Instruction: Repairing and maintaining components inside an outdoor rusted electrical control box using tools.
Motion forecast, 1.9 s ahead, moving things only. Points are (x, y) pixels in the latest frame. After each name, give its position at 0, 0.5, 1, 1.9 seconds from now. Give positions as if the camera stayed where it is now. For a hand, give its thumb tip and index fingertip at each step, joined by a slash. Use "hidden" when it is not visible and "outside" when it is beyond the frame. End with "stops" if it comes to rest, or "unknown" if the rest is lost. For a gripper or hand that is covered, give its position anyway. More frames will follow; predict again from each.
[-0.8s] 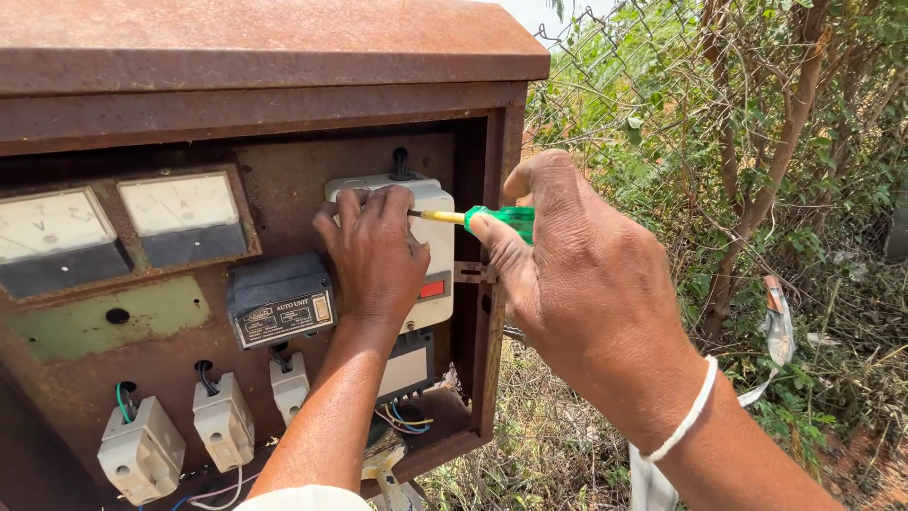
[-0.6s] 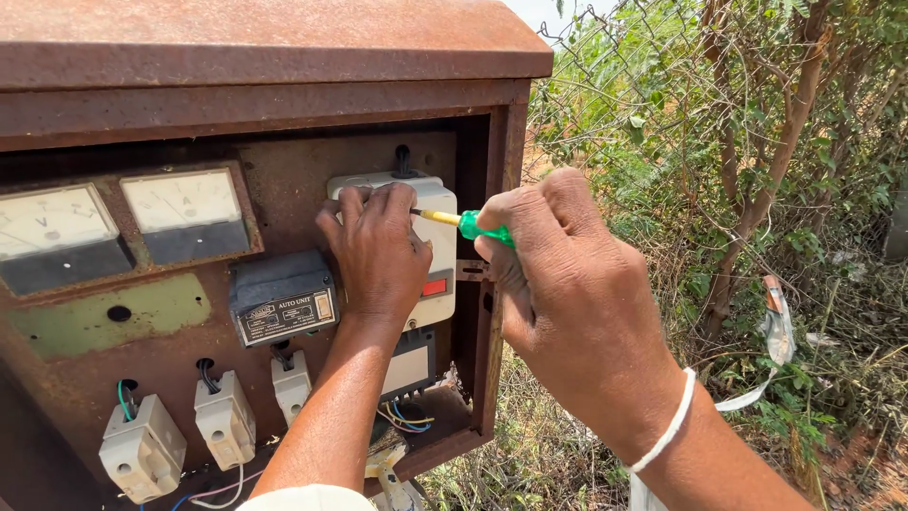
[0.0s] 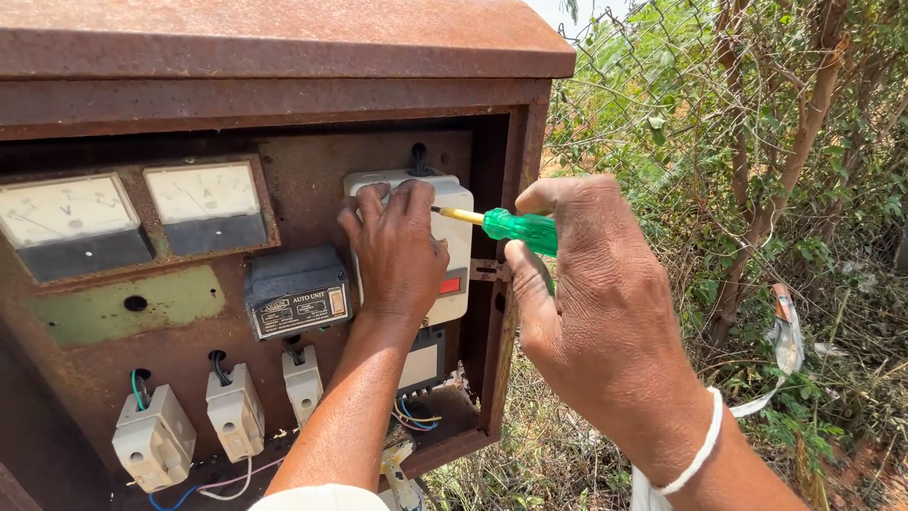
left hand: (435, 236)/(427, 195) (427, 231)/(426, 195) (426, 229)/(426, 195) (420, 225)/(423, 201)

